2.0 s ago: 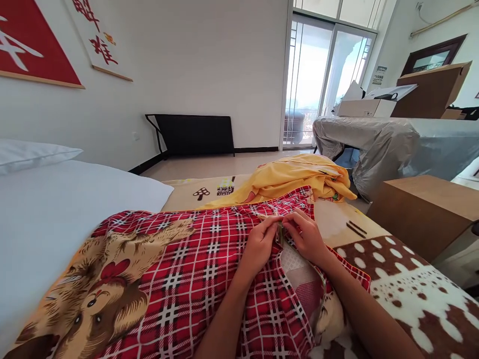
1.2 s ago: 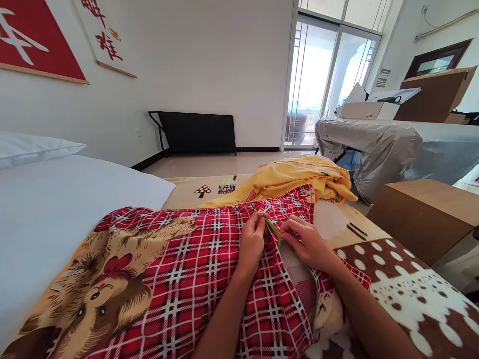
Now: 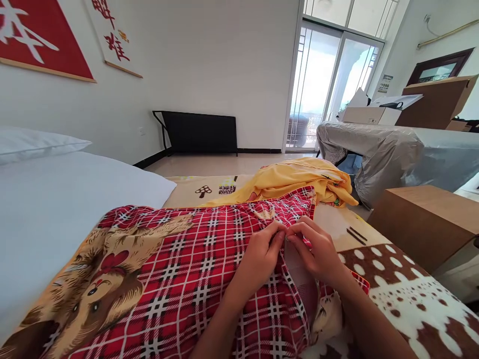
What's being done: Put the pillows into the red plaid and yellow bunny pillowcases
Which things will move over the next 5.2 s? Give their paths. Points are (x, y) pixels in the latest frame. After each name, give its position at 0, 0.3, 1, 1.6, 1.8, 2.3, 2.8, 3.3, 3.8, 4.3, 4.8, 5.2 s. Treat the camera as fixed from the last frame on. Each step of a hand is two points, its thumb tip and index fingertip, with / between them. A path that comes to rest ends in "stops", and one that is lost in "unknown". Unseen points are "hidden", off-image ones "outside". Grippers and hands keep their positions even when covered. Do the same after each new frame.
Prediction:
left hand: (287, 230)/(291, 240) (274, 222)/(276, 231) (262, 218)/(266, 223) (296, 254)/(298, 238) (295, 251)/(300, 238) (288, 248)/(294, 230) (286, 255)/(293, 235) (295, 254)/(292, 228) (287, 259)/(296, 226) (287, 235)/(297, 235) (284, 231)/(287, 239) (274, 224)/(276, 232)

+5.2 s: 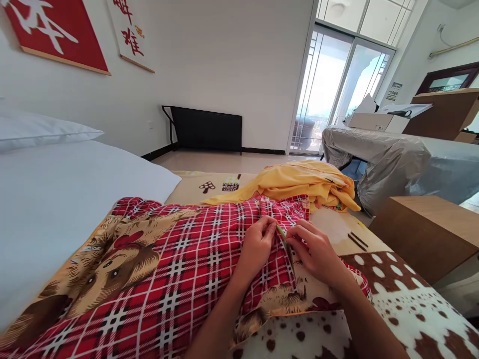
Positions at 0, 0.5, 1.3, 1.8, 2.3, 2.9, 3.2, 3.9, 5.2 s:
left hand: (277, 222)/(279, 230) (268, 217)/(269, 226) (279, 233)/(280, 232) (294, 256)/(285, 265) (289, 257)/(285, 270) (289, 233)/(299, 238) (279, 226)/(288, 227) (273, 224)/(281, 226) (257, 221)/(258, 226)
right hand: (290, 237)/(289, 244) (287, 242)/(287, 250) (294, 242)/(293, 248) (296, 239)/(296, 246) (298, 237)/(298, 244) (300, 236)/(297, 243) (293, 241)/(291, 248) (290, 253)/(287, 259) (285, 264)/(308, 266)

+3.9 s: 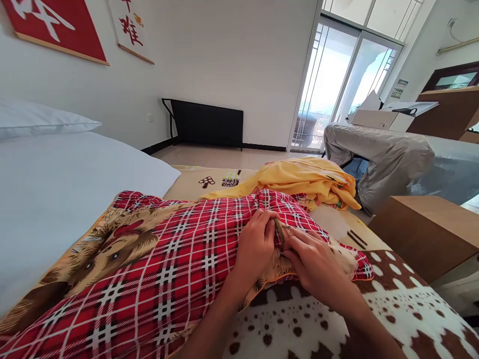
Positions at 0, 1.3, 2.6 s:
left hand: (272, 220)/(279, 222) (255, 217)/(257, 222) (244, 209)/(243, 214)
right hand: (289, 250)/(285, 255) (283, 260)/(306, 263) (301, 217)/(303, 225)

